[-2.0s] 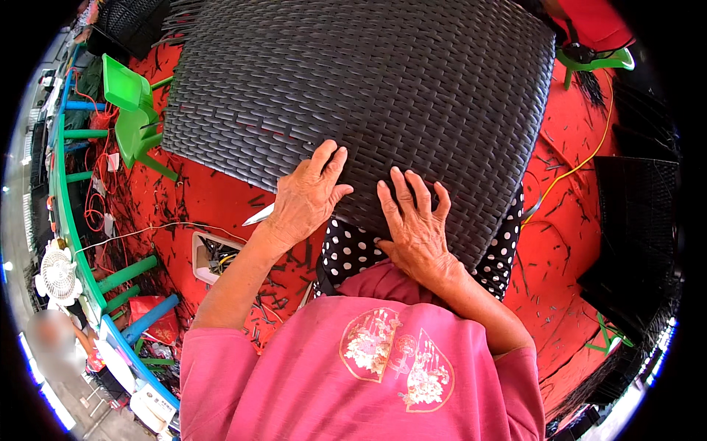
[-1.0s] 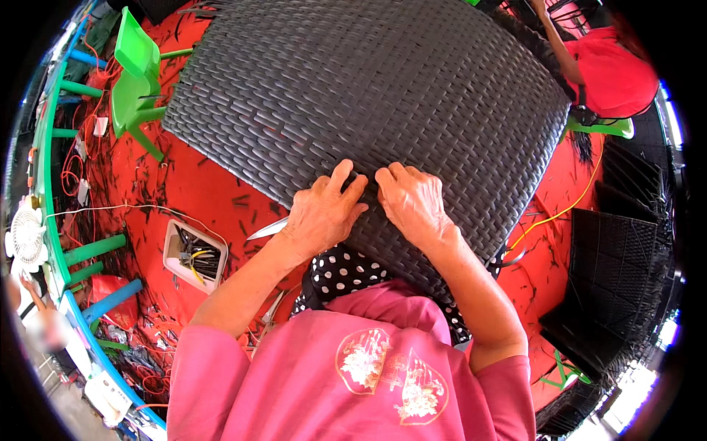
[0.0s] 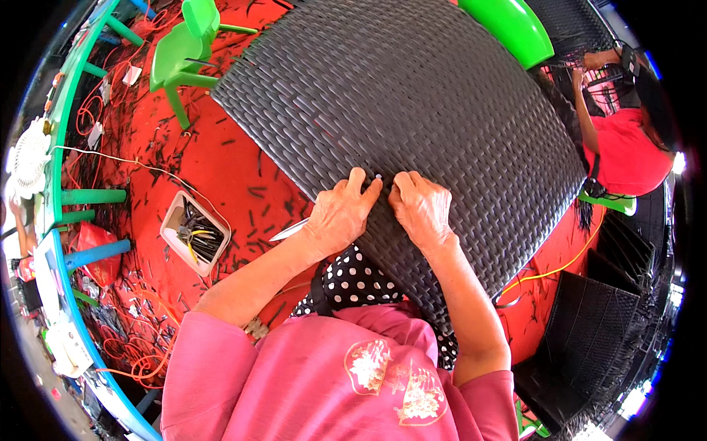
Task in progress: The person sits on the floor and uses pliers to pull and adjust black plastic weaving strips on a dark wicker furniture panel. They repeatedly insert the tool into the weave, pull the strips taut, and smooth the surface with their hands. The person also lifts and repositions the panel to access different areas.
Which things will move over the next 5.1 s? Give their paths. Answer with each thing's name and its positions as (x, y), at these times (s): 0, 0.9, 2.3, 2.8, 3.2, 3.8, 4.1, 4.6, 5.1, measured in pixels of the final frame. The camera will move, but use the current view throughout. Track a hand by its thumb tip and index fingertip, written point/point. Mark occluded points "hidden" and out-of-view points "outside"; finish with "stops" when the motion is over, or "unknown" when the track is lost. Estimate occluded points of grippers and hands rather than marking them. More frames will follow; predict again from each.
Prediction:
dark woven wicker furniture panel: (403, 132) (397, 114) (387, 114) (379, 108) (401, 117) (432, 119) (444, 112) (434, 119) (437, 140)
slim silver metal weaving tool: (294, 229) (278, 217) (286, 221) (285, 216) (283, 212) (299, 210) (328, 205) (361, 255) (358, 262)
left hand: (361, 202)/(375, 179) (352, 178)/(355, 157) (348, 185)/(358, 161) (340, 175)/(334, 159) (266, 132)/(276, 142) (285, 114)/(291, 121) (311, 94)/(320, 100) (343, 160)/(355, 172) (348, 173)/(354, 177)
right hand: (399, 187)/(405, 189) (377, 162)/(387, 167) (343, 127)/(358, 92) (356, 114)/(367, 84) (488, 196)/(531, 180) (537, 219)/(531, 213) (565, 210)/(556, 207) (568, 228)/(556, 222) (561, 223)/(568, 219)

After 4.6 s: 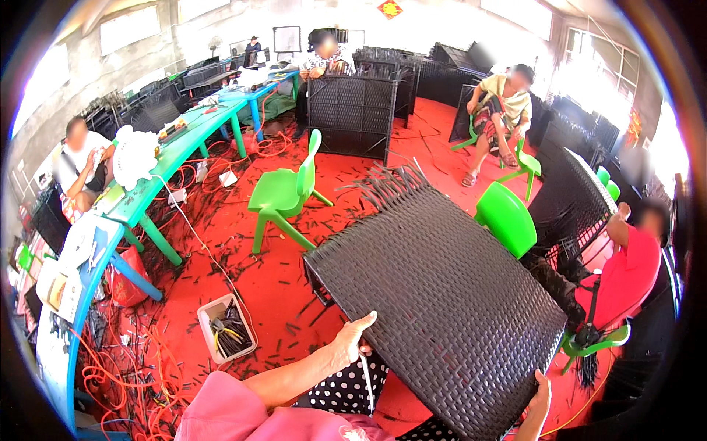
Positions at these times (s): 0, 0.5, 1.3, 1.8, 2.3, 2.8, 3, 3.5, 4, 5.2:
dark woven wicker furniture panel: (436, 298) (438, 314) (442, 311) (439, 313) (454, 313) (440, 312) (442, 310) (428, 310) (304, 293) hidden
slim silver metal weaving tool: (367, 377) (362, 384) (356, 394) (345, 395) (325, 335) hidden hidden hidden hidden hidden
left hand: (374, 313)/(378, 323) (374, 324)/(376, 330) (374, 336)/(376, 345) (356, 333)/(363, 350) (347, 291)/(345, 303) (363, 247)/(347, 263) (361, 259)/(342, 260) (278, 283)/(280, 287) (173, 318)/(177, 312) unknown
right hand: (541, 370)/(533, 369) (539, 371)/(549, 368) (537, 380)/(555, 380) (543, 351)/(555, 354) (549, 354)/(555, 356) (551, 357)/(547, 362) (552, 357)/(554, 363) (569, 345)/(573, 338) (448, 281)/(474, 274) (423, 267)/(422, 278)

